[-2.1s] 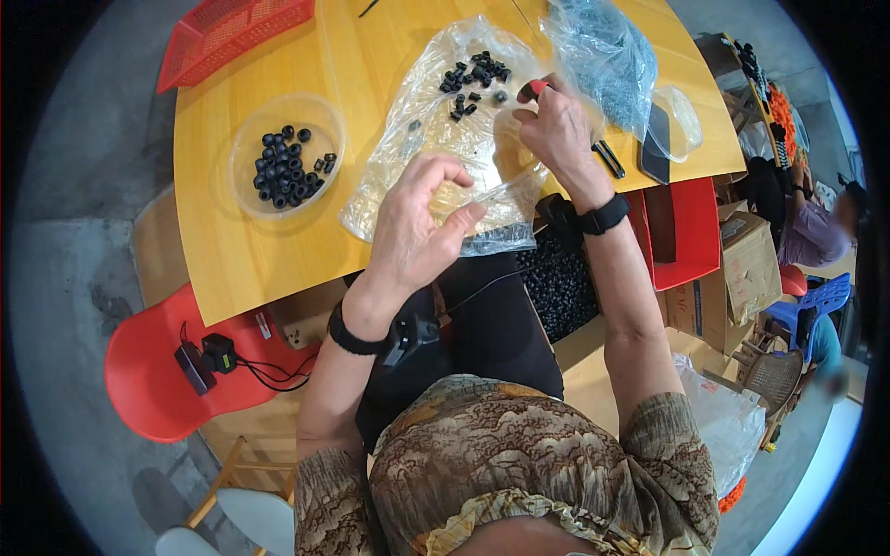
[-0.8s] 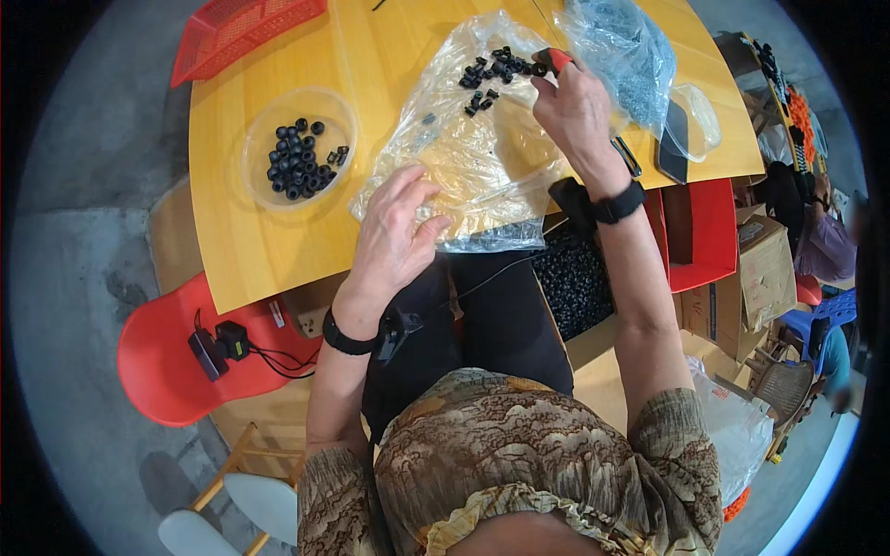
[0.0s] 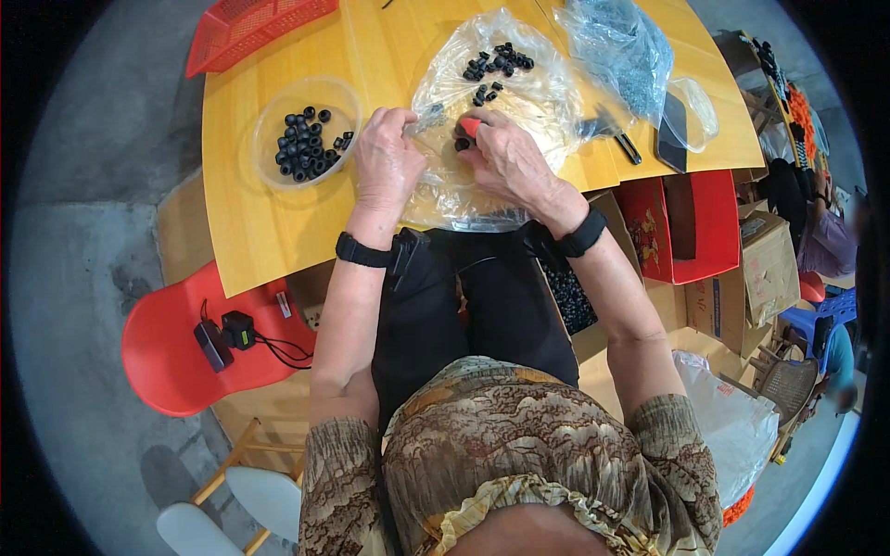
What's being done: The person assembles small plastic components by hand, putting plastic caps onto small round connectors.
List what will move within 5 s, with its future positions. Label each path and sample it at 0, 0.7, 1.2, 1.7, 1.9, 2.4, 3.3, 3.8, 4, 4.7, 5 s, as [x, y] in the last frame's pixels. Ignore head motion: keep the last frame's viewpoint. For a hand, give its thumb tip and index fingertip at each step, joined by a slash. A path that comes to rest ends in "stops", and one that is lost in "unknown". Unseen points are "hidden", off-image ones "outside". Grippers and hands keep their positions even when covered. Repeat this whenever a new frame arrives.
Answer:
round black plastic connector: hidden hidden hidden hidden hidden [482, 212] [443, 229] [441, 239] [461, 261] [470, 304] [444, 282]
clear plastic bag: [489, 118] [490, 117] [485, 119] [489, 121] [490, 118] [472, 135] stops
left hand: [401, 135]/[410, 122] [405, 131]/[405, 117] [397, 138]/[399, 118] [406, 144]/[418, 128] [431, 160]/[438, 144] [479, 220]/[480, 203] [442, 230]/[456, 216] [439, 241]/[453, 227] [457, 263]/[468, 249] [475, 310]/[481, 302] [452, 285]/[459, 277]
right hand: [472, 154]/[465, 136] [469, 166]/[461, 146] [461, 172]/[452, 153] [467, 158]/[459, 142] [482, 155]/[473, 137] [490, 225]/[489, 204] [491, 146]/[495, 134] [497, 205]/[497, 198] [483, 265]/[488, 255] [486, 322]/[498, 309] [480, 312]/[475, 291]

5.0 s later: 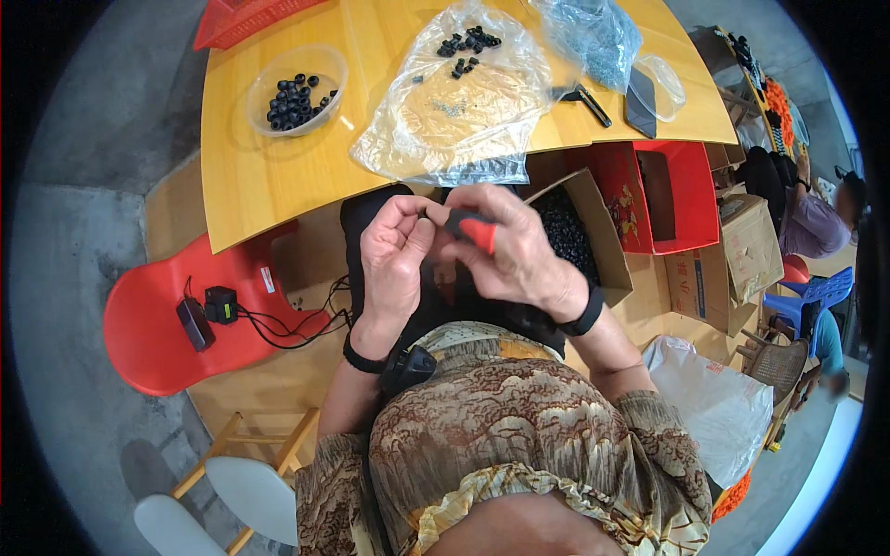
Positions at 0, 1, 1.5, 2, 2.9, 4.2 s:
round black plastic connector: [423, 213] [416, 204] [448, 257] [448, 284] [463, 285] [476, 312]
small black plastic cap: hidden [503, 81] [469, 265] [476, 290] [490, 290] [498, 314]
left hand: [430, 215]/[437, 209] [420, 205]/[426, 197] [460, 266]/[451, 242] [461, 291]/[449, 267] [465, 283]/[463, 273] [475, 299]/[481, 295]
right hand: [457, 243]/[452, 215] [504, 92]/[496, 73] [459, 279]/[472, 253] [474, 296]/[484, 279] [496, 295]/[504, 281] [490, 326]/[511, 300]

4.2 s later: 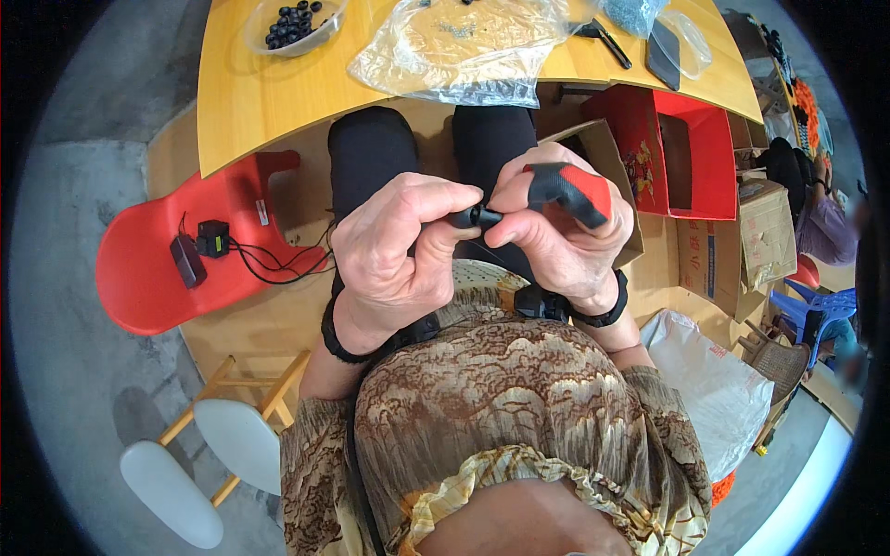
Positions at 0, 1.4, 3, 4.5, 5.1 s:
round black plastic connector: [464, 215] [470, 198] [472, 182] [460, 157] [465, 160]
small black plastic cap: [489, 218] [493, 201] [485, 182] hidden [480, 155]
left hand: [465, 203]/[469, 192] [475, 192]/[466, 183] [473, 184]/[468, 182] [472, 163]/[469, 159] [470, 166]/[462, 158]
right hand: [480, 233]/[506, 203] [481, 244]/[503, 190] [481, 187]/[497, 180] [470, 161]/[475, 156] [482, 157]/[480, 149]

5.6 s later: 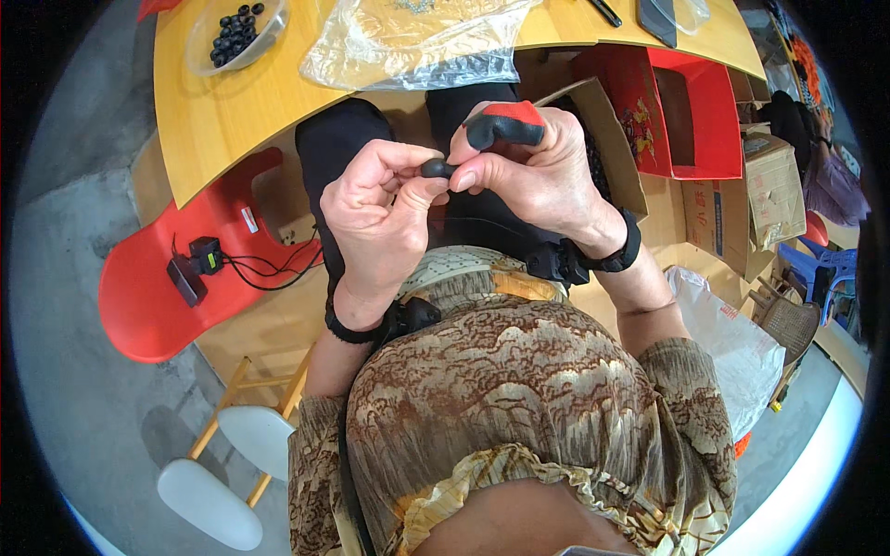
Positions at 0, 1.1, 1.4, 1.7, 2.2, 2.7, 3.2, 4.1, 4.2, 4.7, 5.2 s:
round black plastic connector: [434, 170] [410, 164] hidden hidden hidden hidden hidden hidden hidden hidden hidden
round black plastic connector: hidden hidden hidden hidden hidden hidden hidden hidden hidden outside [367, 89]
left hand: [442, 169]/[434, 162] [426, 192]/[434, 124] [447, 153]/[441, 91] [435, 105]/[434, 59] [348, 89]/[346, 62] [404, 90]/[402, 73] [254, 57]/[249, 47] outside outside outside [375, 87]/[370, 78]
right hand: [451, 173]/[459, 169] [427, 180]/[404, 177] [429, 169]/[414, 165] [450, 108]/[433, 113] [555, 101]/[558, 77] outside outside outside outside outside [447, 3]/outside

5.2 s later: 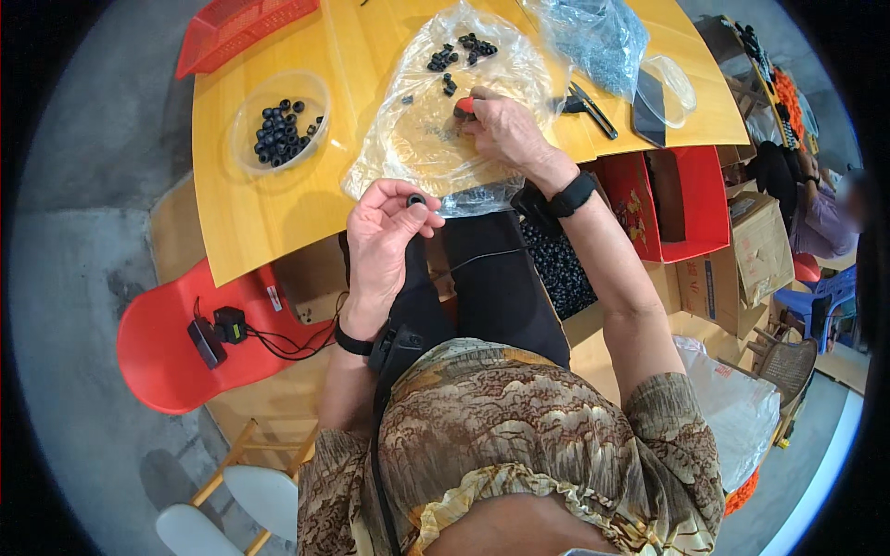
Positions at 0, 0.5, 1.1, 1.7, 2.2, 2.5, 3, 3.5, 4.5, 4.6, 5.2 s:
round black plastic connector: [416, 202] [416, 222] [448, 265] [430, 241] [416, 238] [416, 242] [441, 272] [447, 279] [456, 277] stops
small black plastic cap: hidden [472, 110] [472, 110] [472, 110] [486, 103] [491, 114] [470, 288] [468, 296] [466, 286] stops
left hand: [423, 202]/[418, 193] [424, 232]/[420, 207] [462, 273]/[443, 255] [437, 245]/[442, 237] [412, 240]/[422, 233] [413, 248]/[420, 234] [445, 280]/[441, 262] [454, 286]/[444, 267] [463, 278]/[453, 272] [465, 278]/[454, 272] [469, 285]/[455, 275]
right hand: [471, 124]/[466, 118] [473, 201]/[479, 188] [467, 278]/[477, 259] [461, 262]/[462, 248] [486, 108]/[501, 103] [495, 122]/[497, 110] [473, 294]/[477, 273] [468, 309]/[481, 283] [469, 300]/[483, 281] [469, 295]/[481, 279] [479, 282]/[479, 274]

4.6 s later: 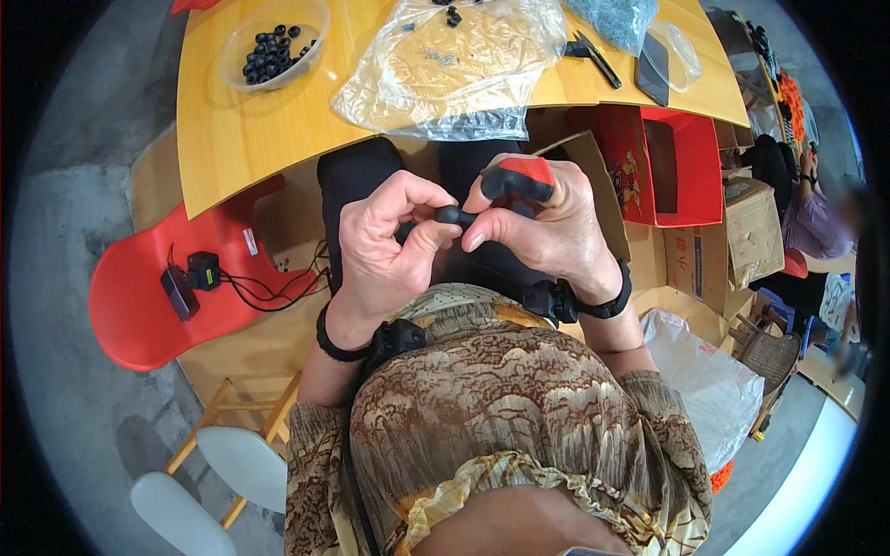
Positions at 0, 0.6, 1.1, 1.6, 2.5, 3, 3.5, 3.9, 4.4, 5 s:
round black plastic connector: [448, 214] [451, 218] [452, 219] [456, 220] [452, 208] [459, 199] hidden hidden hidden hidden
left hand: [458, 218]/[446, 209] [464, 226]/[447, 213] [465, 225]/[449, 212] [468, 217]/[453, 214] [471, 212]/[460, 196] [519, 205]/[504, 143] [445, 148]/[456, 100] [420, 139]/[418, 117] [430, 138]/[425, 124] [428, 98]/[416, 76]
right hand: [463, 238]/[479, 219] [477, 222]/[477, 213] [476, 227]/[484, 218] [475, 234]/[488, 225] [459, 215]/[444, 214] [477, 212]/[465, 200] [544, 156]/[520, 167] [581, 164]/[588, 139] [465, 27]/[469, 19] [456, 80]/[465, 68]

